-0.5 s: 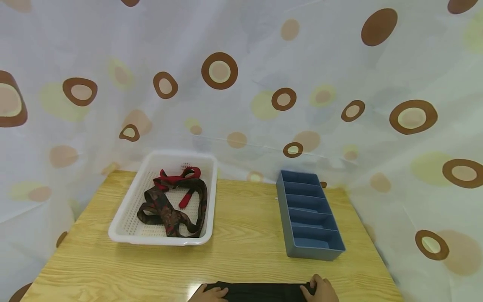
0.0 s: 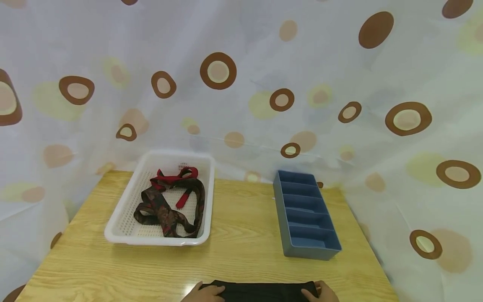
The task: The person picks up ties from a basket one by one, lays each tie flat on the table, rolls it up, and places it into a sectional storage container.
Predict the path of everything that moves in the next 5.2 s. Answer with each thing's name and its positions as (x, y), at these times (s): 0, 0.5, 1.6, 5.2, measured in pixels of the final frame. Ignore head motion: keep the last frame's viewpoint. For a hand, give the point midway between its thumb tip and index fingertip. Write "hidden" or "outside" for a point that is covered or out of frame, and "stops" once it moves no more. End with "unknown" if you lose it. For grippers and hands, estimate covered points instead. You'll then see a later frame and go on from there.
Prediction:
black tie: (260, 292) (264, 291) (258, 292) (240, 295)
left hand: outside outside outside (244, 292)

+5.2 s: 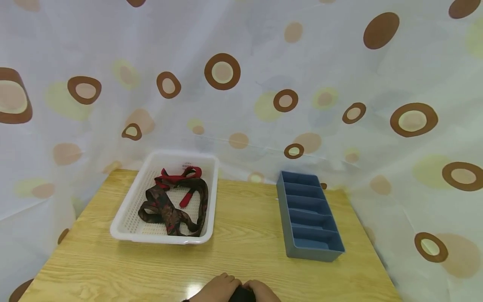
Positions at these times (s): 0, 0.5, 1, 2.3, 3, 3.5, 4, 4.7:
black tie: (242, 294) (246, 284) hidden hidden (309, 208) stops
brown floral patterned tie: (171, 215) (171, 215) (171, 215) (171, 215) (171, 215) (181, 203) (211, 196) (239, 201)
left hand: (246, 292) (253, 273) (248, 268) (235, 273) (191, 190) (186, 182) (233, 164) (224, 187)

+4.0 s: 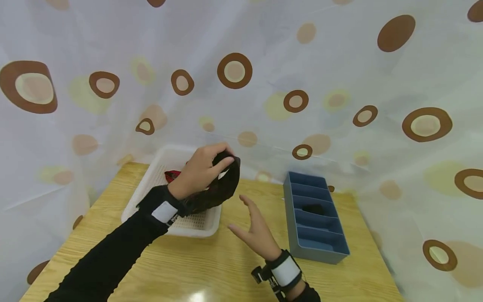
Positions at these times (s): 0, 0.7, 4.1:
brown floral patterned tie: (217, 189) (243, 194) (210, 260)
left hand: (240, 160) (231, 183) (135, 266)
right hand: (240, 207) (274, 175) (319, 238)

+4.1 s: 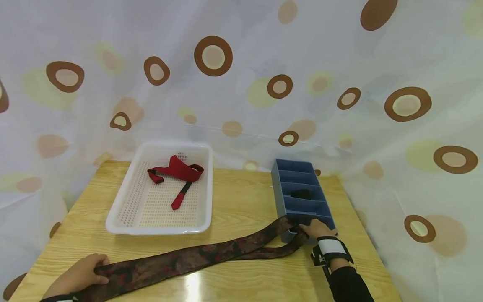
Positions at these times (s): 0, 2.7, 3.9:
brown floral patterned tie: (200, 257) (232, 272) (236, 269)
left hand: (121, 270) (153, 262) (225, 278)
right hand: (308, 224) (354, 260) unknown

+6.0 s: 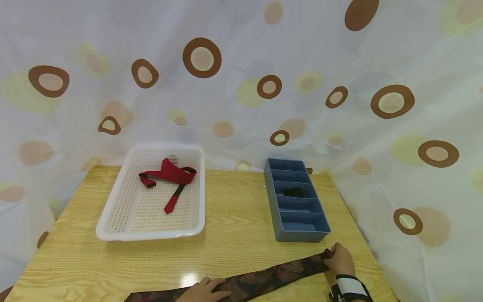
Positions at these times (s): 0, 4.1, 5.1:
brown floral patterned tie: (245, 284) (254, 277) (254, 279)
right hand: (330, 254) (280, 257) (276, 260)

